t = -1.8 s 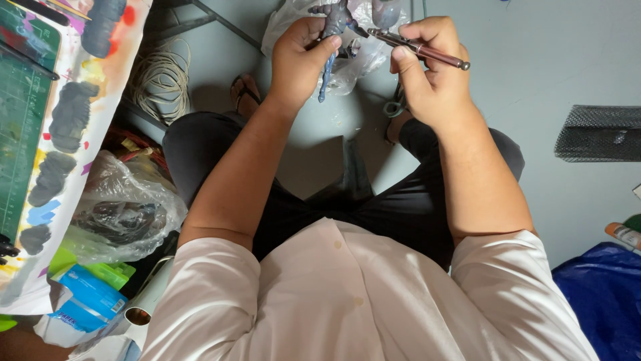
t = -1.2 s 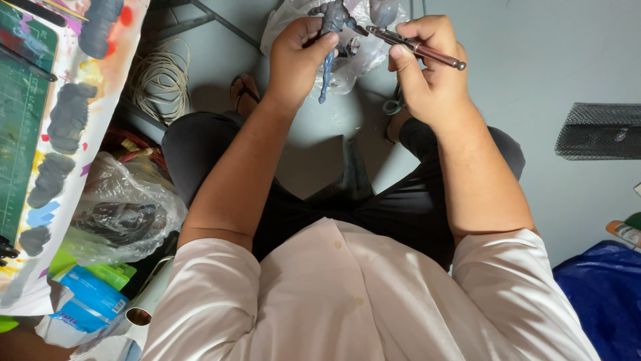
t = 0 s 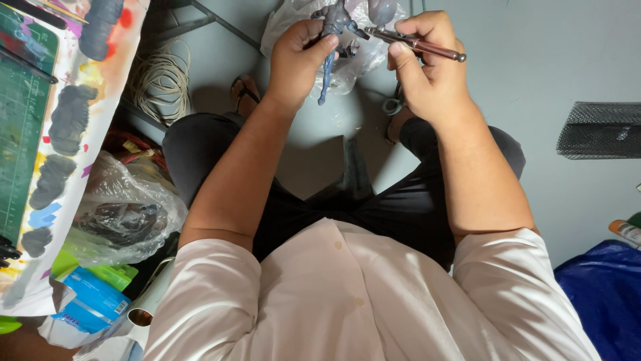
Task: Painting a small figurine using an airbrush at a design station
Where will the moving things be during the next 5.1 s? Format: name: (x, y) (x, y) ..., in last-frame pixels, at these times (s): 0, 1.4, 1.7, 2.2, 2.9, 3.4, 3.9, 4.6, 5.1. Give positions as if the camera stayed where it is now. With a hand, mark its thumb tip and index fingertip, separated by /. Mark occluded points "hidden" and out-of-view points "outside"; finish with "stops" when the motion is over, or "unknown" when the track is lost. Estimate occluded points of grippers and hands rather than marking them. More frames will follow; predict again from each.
gray-blue action figurine: (335, 24) (337, 29) (339, 30) (341, 35) (356, 48) (354, 64) (352, 72) (355, 84) (352, 82)
red-handled airbrush with paint cup: (410, 42) (404, 42) (418, 33) (418, 33) (385, 43) (376, 50) (371, 57) (367, 57) (374, 59)
left hand: (333, 40)/(332, 32) (334, 42)/(334, 35) (341, 45)/(330, 44) (340, 48)/(328, 34) (337, 64)/(347, 64) (346, 82)/(343, 75) (359, 87)/(341, 82) (352, 96)/(342, 90) (362, 100)/(337, 93)
right hand: (397, 43)/(406, 34) (390, 44)/(398, 31) (405, 34)/(411, 14) (404, 33)/(405, 16) (354, 52)/(370, 47) (356, 58)/(362, 55) (354, 64)/(356, 57) (357, 69)/(355, 67) (354, 67)/(360, 66)

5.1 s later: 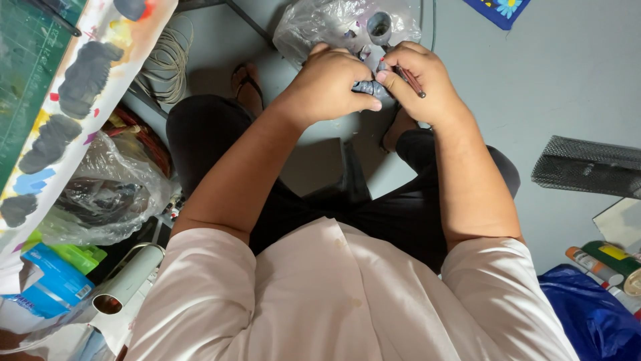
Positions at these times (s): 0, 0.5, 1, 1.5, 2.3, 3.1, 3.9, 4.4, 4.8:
gray-blue action figurine: (373, 87) (378, 87) (377, 87) (376, 89) (377, 84) (378, 94) (362, 57) (353, 42) (353, 41)
red-handled airbrush with paint cup: (399, 68) (400, 62) (394, 61) (393, 63) (407, 54) (395, 65) (446, 45) (436, 55) (425, 58)
left hand: (379, 107)/(355, 96) (377, 101)/(377, 84) (377, 101)/(371, 87) (374, 102)/(368, 89) (377, 98)/(366, 85) (374, 106)/(372, 97) (362, 71)/(368, 61) (351, 59)/(342, 43) (348, 59)/(340, 43)
right hand: (379, 73)/(384, 73) (385, 70)/(387, 71) (381, 68)/(382, 65) (378, 73)/(381, 69) (389, 59)/(390, 58) (375, 71)/(377, 70) (435, 41)/(441, 22) (422, 54)/(428, 37) (412, 59)/(420, 46)

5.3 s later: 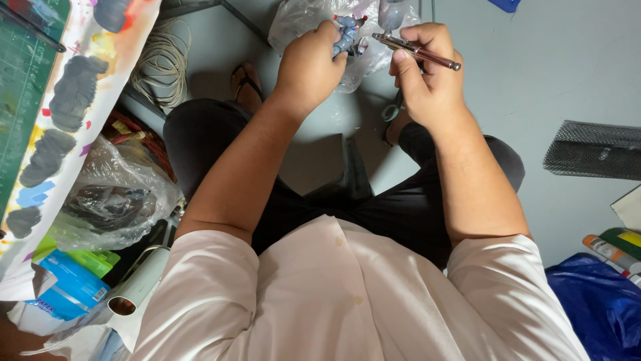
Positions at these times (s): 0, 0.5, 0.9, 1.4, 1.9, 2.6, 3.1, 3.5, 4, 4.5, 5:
gray-blue action figurine: (347, 36) (346, 37) (347, 37) (348, 37) (347, 39) (347, 41) (348, 39) (350, 39) (350, 40) (351, 34) (347, 20)
red-handled airbrush with paint cup: (414, 50) (414, 51) (415, 49) (415, 49) (408, 53) (400, 58) (424, 46) (420, 49) (418, 50) (435, 42) (442, 37)
left hand: (342, 54)/(334, 38) (344, 56)/(334, 39) (343, 56)/(333, 39) (343, 56)/(334, 39) (341, 58)/(334, 41) (345, 58)/(336, 43) (342, 57)/(336, 42) (340, 58)/(336, 40) (341, 58)/(337, 39) (345, 51)/(341, 34) (342, 35)/(346, 24)
right hand: (401, 52)/(407, 41) (400, 52)/(407, 42) (402, 51)/(410, 41) (403, 51)/(410, 40) (396, 54)/(403, 46) (388, 60)/(395, 47) (409, 47)/(417, 38) (405, 53)/(413, 41) (403, 52)/(411, 42) (423, 41)/(431, 21) (431, 38)/(441, 16)

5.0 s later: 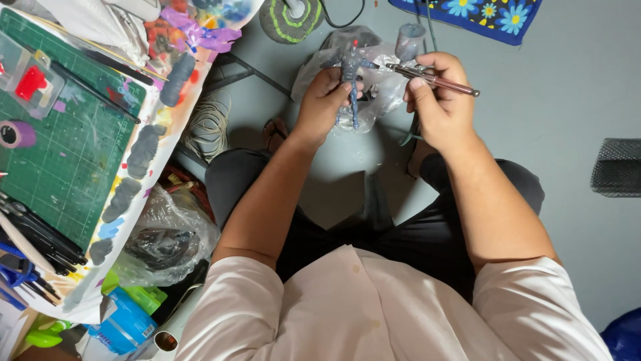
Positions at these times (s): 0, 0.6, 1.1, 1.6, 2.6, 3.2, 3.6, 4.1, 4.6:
gray-blue action figurine: (351, 74) (351, 74) (364, 82) (387, 99) (381, 113) (381, 111) (382, 117) stops
red-handled airbrush with paint cup: (427, 78) (422, 81) (434, 68) (418, 76) (412, 88) stops
left hand: (348, 86)/(350, 78) (352, 86)/(352, 78) (361, 96)/(362, 87) (381, 117)/(378, 103) (372, 108)/(374, 98) (373, 108)/(369, 101) (373, 113)/(372, 107) stops
right hand: (417, 80)/(422, 63) (411, 82)/(413, 68) (405, 78)/(415, 63) (385, 108)/(414, 87) (382, 119)/(407, 98) (379, 117)/(404, 97) (383, 124)/(404, 99) (388, 126)/(408, 97) (387, 120)/(412, 91)

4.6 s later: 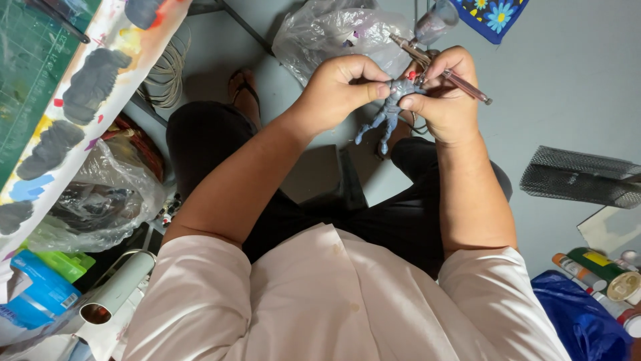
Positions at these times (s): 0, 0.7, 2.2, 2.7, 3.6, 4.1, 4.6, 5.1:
gray-blue action figurine: (396, 98) (391, 94) (389, 94) (388, 92) (385, 88) (391, 81) (396, 87) (409, 93)
red-handled airbrush with paint cup: (438, 68) (431, 65) (430, 68) (429, 68) (427, 65) (437, 60) (442, 65) (453, 63)
left hand: (390, 91)/(387, 85) (387, 83)/(387, 80) (381, 77)/(383, 84) (381, 90)/(382, 79) (376, 74)/(375, 75) (386, 92)/(390, 73) (389, 95)/(392, 96) (389, 100)/(410, 117)
right hand: (400, 101)/(435, 74) (396, 96)/(427, 75) (391, 98)/(422, 75) (389, 95)/(420, 76) (405, 73)/(415, 68) (403, 78)/(426, 64) (408, 88)/(434, 70) (424, 90)/(450, 69)

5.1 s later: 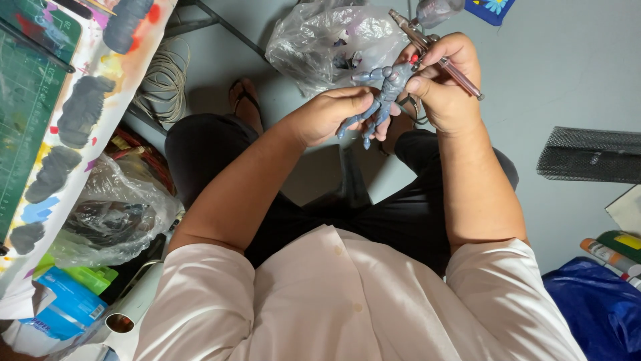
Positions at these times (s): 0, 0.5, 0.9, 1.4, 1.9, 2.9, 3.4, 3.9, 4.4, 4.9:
gray-blue action figurine: (392, 88) (373, 67) (370, 62) (379, 72) (373, 69) (362, 80) (363, 84) (363, 82) (359, 82) (359, 74)
red-handled airbrush with paint cup: (434, 53) (467, 31) (448, 41) (427, 45) (411, 52) (416, 57) (415, 63) (416, 55) (408, 55) (409, 52)
left hand: (371, 97)/(396, 112) (366, 90)/(362, 62) (362, 82)/(357, 59) (366, 87)/(367, 71) (366, 81)/(364, 62) (364, 74)/(367, 63) (365, 75)/(371, 73) (364, 77)/(369, 66) (356, 72)/(359, 64) (352, 59)/(366, 68)
right hand: (407, 84)/(432, 59) (441, 41)/(458, 30) (419, 51)/(437, 40) (393, 57)/(419, 48) (377, 77)/(401, 56) (383, 73)/(405, 61) (386, 76)/(405, 71) (383, 74)/(407, 61) (377, 79)/(402, 61) (378, 70)/(401, 57)

